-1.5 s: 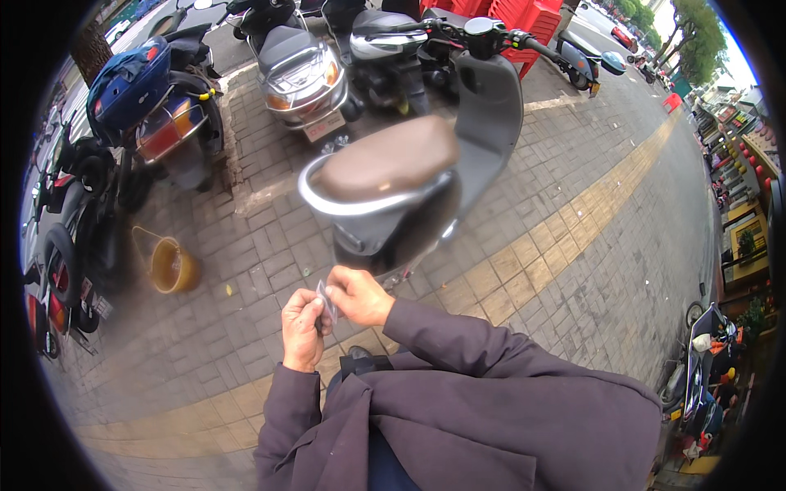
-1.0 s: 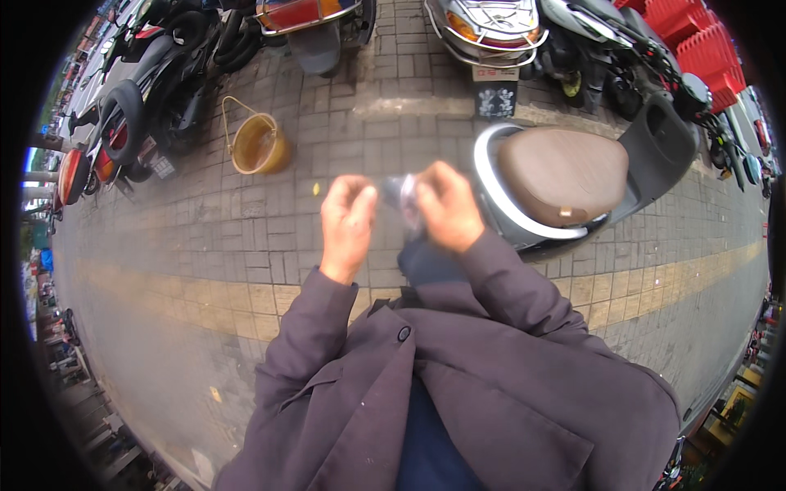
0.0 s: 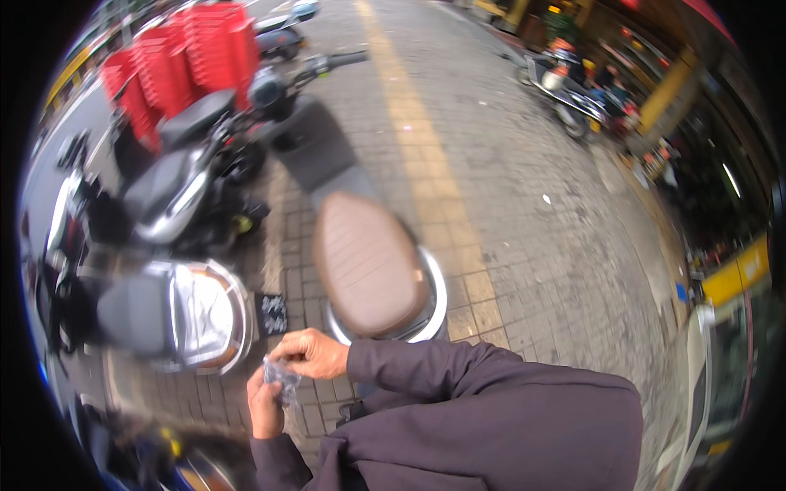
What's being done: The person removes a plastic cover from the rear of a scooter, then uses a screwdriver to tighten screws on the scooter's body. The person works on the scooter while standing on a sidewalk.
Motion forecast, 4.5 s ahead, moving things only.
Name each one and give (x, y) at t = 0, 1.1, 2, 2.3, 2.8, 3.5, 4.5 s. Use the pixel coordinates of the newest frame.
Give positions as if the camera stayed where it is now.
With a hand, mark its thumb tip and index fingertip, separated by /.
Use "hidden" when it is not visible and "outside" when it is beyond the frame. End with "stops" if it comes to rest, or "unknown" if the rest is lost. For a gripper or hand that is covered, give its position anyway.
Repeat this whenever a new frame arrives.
small clear zip bag of parts: (282, 379) (252, 270) (181, 268) (189, 254) (192, 255) (195, 249) (194, 228)
small gray plastic cover: hidden (285, 233) (270, 143) (277, 135) hidden hidden hidden
left hand: (274, 386)/(283, 368) (241, 261)/(248, 255) (175, 266)/(179, 262) (182, 252)/(186, 249) (186, 253)/(190, 251) (190, 248)/(193, 244) (188, 225)/(192, 224)
right hand: (284, 367)/(269, 360) (293, 229)/(295, 228) (273, 145)/(274, 146) (278, 135)/(280, 136) (276, 130)/(277, 133) (275, 130)/(274, 137) (276, 131)/(284, 140)

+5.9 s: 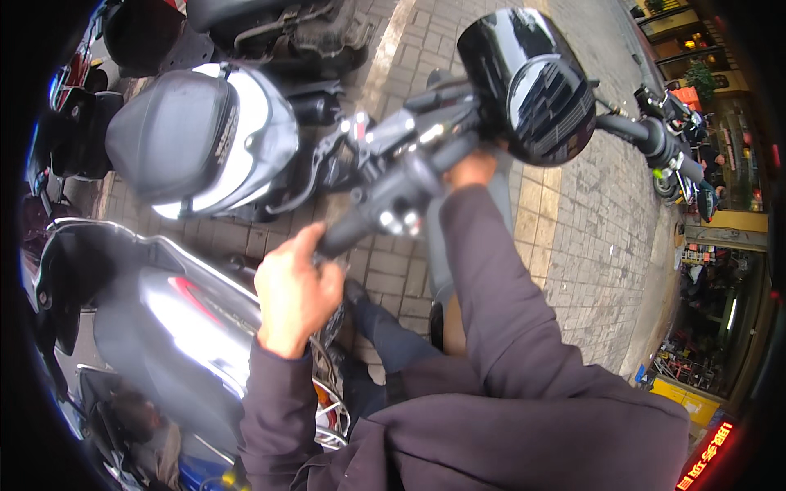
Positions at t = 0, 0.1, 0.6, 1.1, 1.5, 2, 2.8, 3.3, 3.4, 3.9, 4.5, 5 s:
gray scooter with brown seat: (497, 203) (500, 203) (502, 205) (502, 201) (499, 203) (498, 195) (448, 247) (446, 252) (446, 251) (473, 229) stops
small clear zip bag of parts: hidden hidden hidden hidden hidden hidden (336, 269) (326, 272) (324, 273) (315, 276) stops
left hand: (326, 262)/(321, 228) (327, 262)/(322, 230) (331, 263)/(325, 233) (332, 266)/(329, 238) (328, 268)/(325, 237) (335, 265)/(329, 238) (323, 250)/(317, 223) (322, 256)/(324, 231) (320, 256)/(322, 229) (307, 254)/(303, 230) stops
right hand: (457, 139)/(456, 146) (454, 134)/(460, 142) (455, 125)/(460, 138) (450, 124)/(463, 131) (457, 122)/(463, 132) (449, 123)/(461, 127) (459, 126)/(462, 148) (462, 130)/(457, 139) (456, 126)/(454, 132) (540, 132)/(544, 142) (541, 119)/(537, 126) (543, 113)/(536, 131)

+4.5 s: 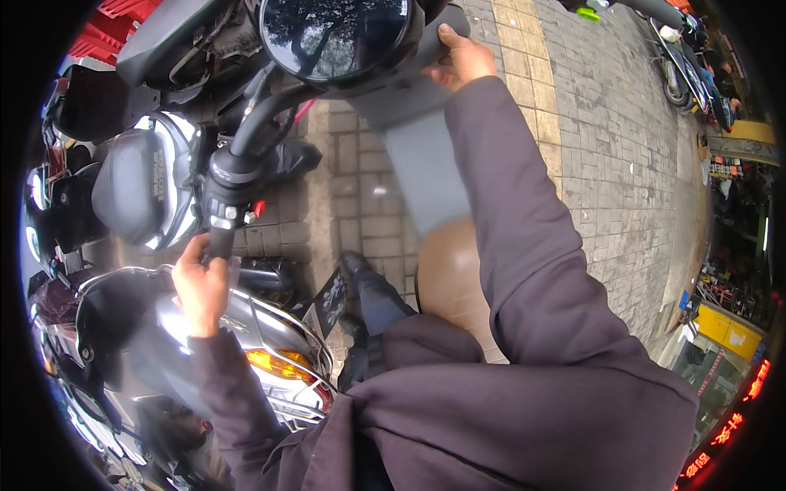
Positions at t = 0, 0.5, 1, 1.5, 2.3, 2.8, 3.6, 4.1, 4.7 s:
small clear zip bag of parts: (232, 273) (230, 272) (234, 274) (232, 273) (228, 280) (301, 284) (284, 360) (298, 375) (310, 354)
left hand: (216, 258)/(214, 238) (215, 257)/(212, 238) (216, 260)/(213, 238) (216, 254)/(214, 237) (212, 264)/(207, 240) (280, 294)/(286, 261) (278, 365)/(269, 356) (265, 386)/(274, 374) (287, 351)/(286, 343)
right hand: (440, 31)/(453, 41) (439, 23)/(448, 47) (436, 20)/(452, 48) (443, 28)/(454, 41) (461, 50)/(459, 58) (332, 299)/(322, 283) (311, 369)/(289, 351) (311, 367)/(302, 353) (321, 315)/(327, 334)

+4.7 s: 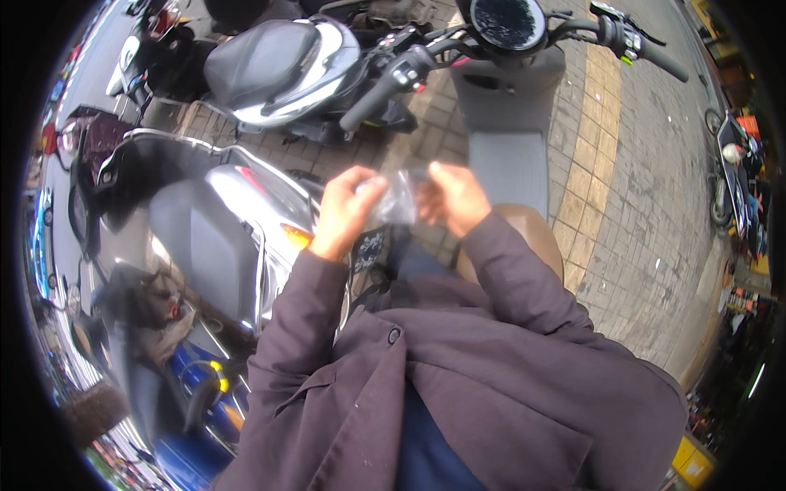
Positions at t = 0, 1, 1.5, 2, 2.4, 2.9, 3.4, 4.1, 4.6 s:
gray scooter with brown seat: (508, 169) (501, 152) (516, 148) (523, 150) (534, 149) (547, 131) (567, 104) (581, 81) (589, 76)
small clear zip bag of parts: (395, 199) (361, 150) (370, 146) (402, 95) outside outside outside outside outside
small gray plastic cover: (424, 176) (485, 154) hidden hidden hidden hidden hidden hidden hidden
left hand: (380, 185)/(380, 182) (354, 130)/(349, 129) (363, 124)/(357, 125) (410, 72)/(396, 76) outside outside outside outside outside
right hand: (431, 162)/(421, 186) (492, 153)/(490, 155) (713, 139)/(708, 131) (712, 134)/(715, 139) (702, 195)/(703, 206) (689, 205)/(687, 218) (691, 173)/(688, 186) (694, 150)/(692, 163) (695, 146)/(694, 157)

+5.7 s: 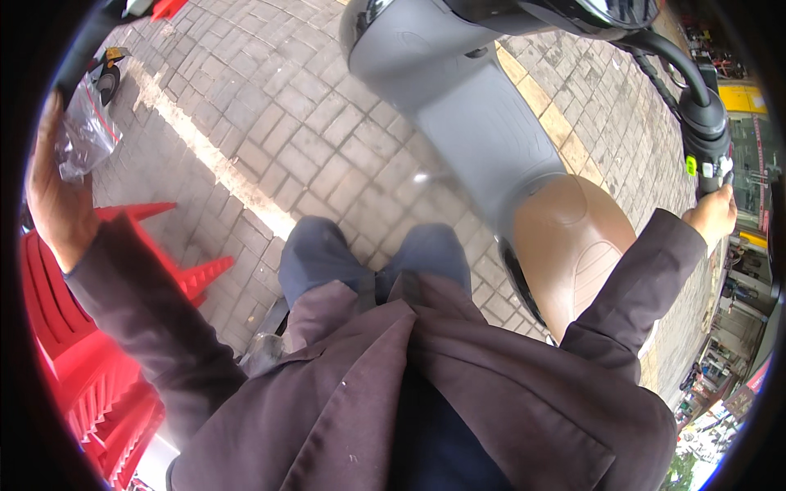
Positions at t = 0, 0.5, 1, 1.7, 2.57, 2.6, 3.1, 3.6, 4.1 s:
small clear zip bag of parts: (86, 133) hidden hidden (364, 114) (357, 108) (357, 108) (355, 107) (353, 110) (340, 89)
small gray plastic cover: hidden hidden (399, 113) (362, 90) stops

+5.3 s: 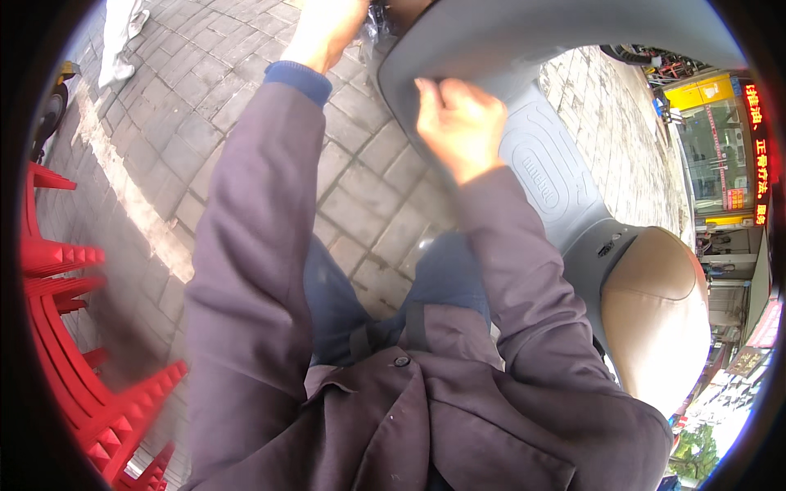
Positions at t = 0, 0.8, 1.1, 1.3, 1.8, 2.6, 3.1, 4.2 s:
small clear zip bag of parts: (375, 27) (388, 109) (388, 93) (378, 91) (406, 125) (378, 106) (384, 98) (376, 118)
left hand: outside (422, 86)/(365, 33) (423, 85)/(366, 36) (419, 83)/(365, 28) (438, 94)/(385, 22) (385, 95)/(385, 40) (387, 82)/(378, 25) (362, 81)/(358, 63)
right hand: (418, 83)/(439, 101) (433, 81)/(514, 29) (437, 87)/(519, 27) (434, 83)/(526, 27) (459, 75)/(548, 24) (432, 85)/(544, 36) (431, 84)/(537, 34) (424, 84)/(522, 30)

